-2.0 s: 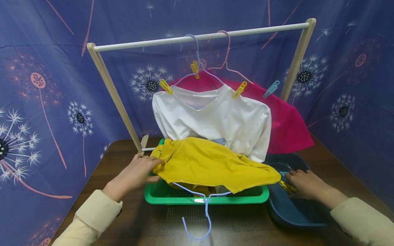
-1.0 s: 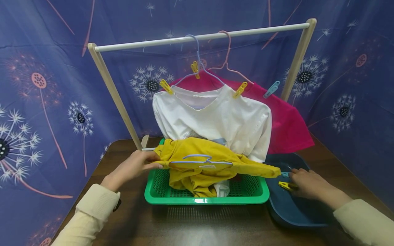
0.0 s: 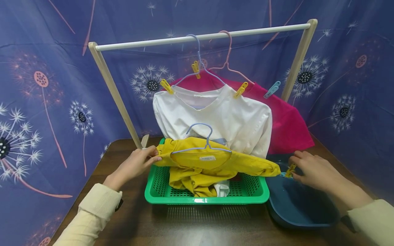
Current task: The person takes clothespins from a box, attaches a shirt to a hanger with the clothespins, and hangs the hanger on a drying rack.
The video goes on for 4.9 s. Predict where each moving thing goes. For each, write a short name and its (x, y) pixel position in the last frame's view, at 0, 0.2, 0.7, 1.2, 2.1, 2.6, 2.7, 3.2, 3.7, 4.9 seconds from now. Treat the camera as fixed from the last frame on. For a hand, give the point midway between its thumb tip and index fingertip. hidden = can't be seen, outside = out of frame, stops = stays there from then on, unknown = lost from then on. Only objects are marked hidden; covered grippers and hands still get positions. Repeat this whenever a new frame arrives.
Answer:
light blue wire hanger: (207, 146) (207, 144) (208, 140) stops
yellow clothespin: (291, 170) (289, 166) (283, 152) (271, 144) (258, 146) (255, 148) (254, 148) stops
right hand: (297, 173) (297, 169) (288, 154) (282, 144) (269, 146) (265, 147) (265, 148) (259, 151) (259, 151) (286, 160)

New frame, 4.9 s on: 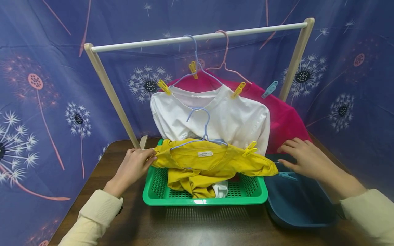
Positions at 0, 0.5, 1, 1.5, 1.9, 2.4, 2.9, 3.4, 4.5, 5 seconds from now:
right hand: (284, 160) (288, 168) (292, 171) (295, 175) (296, 177) (296, 179) (297, 179) (296, 179) (298, 174) (298, 172)

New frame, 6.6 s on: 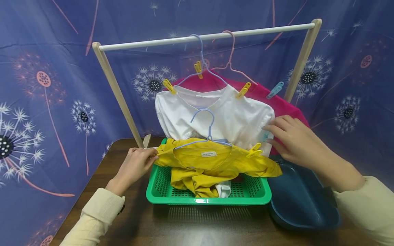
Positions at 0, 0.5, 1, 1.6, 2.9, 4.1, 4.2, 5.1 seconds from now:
yellow T-shirt: (209, 166) (208, 166) (205, 168) (204, 174) (199, 172) (198, 173) (198, 173) (205, 173)
light blue clothespin: (265, 136) (242, 139) (214, 157) (190, 157) hidden hidden hidden (165, 148)
right hand: (269, 137) (246, 140) (217, 158) (190, 156) (164, 146) (161, 150) (162, 148) (186, 147)

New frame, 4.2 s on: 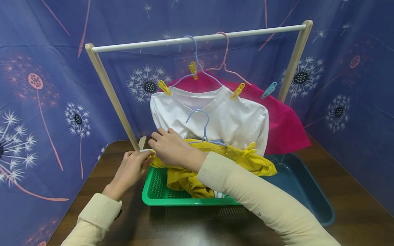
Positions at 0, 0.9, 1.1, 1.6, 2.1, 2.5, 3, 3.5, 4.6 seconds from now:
yellow T-shirt: (194, 174) (201, 174) (203, 172) (204, 167) (205, 167) (205, 166) (205, 166) (204, 165) (202, 145)
light blue wire hanger: (205, 139) (205, 133) (205, 133) (205, 138) (204, 139) (205, 139) (205, 139) (203, 138) (186, 94)
yellow clothespin: (249, 150) (249, 148) (249, 149) (250, 148) (250, 148) (249, 150) (250, 150) (250, 148) (241, 104)
light blue clothespin: hidden (161, 149) (160, 149) (160, 149) (160, 150) (160, 150) (160, 150) (159, 150) (139, 115)
left hand: (155, 160) (155, 159) (155, 159) (155, 159) (155, 160) (156, 161) (156, 160) (155, 159) (135, 127)
right hand: (157, 150) (182, 148) (191, 149) (220, 143) (245, 143) (258, 150) (262, 162) (262, 160) (255, 116)

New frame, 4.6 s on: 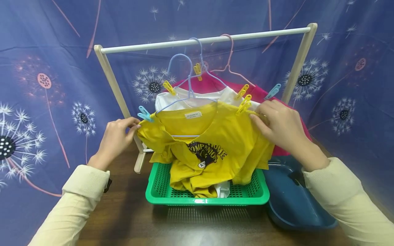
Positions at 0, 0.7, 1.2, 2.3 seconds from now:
yellow T-shirt: (206, 145) (200, 133) (194, 125) (194, 134)
light blue wire hanger: (191, 94) (179, 68) (175, 59) (173, 73)
yellow clothespin: (244, 105) (230, 78) (221, 68) (215, 81)
light blue clothespin: (145, 114) (136, 91) (132, 81) (138, 93)
left hand: (141, 126) (132, 101) (126, 91) (130, 108)
right hand: (259, 117) (245, 89) (237, 78) (230, 92)

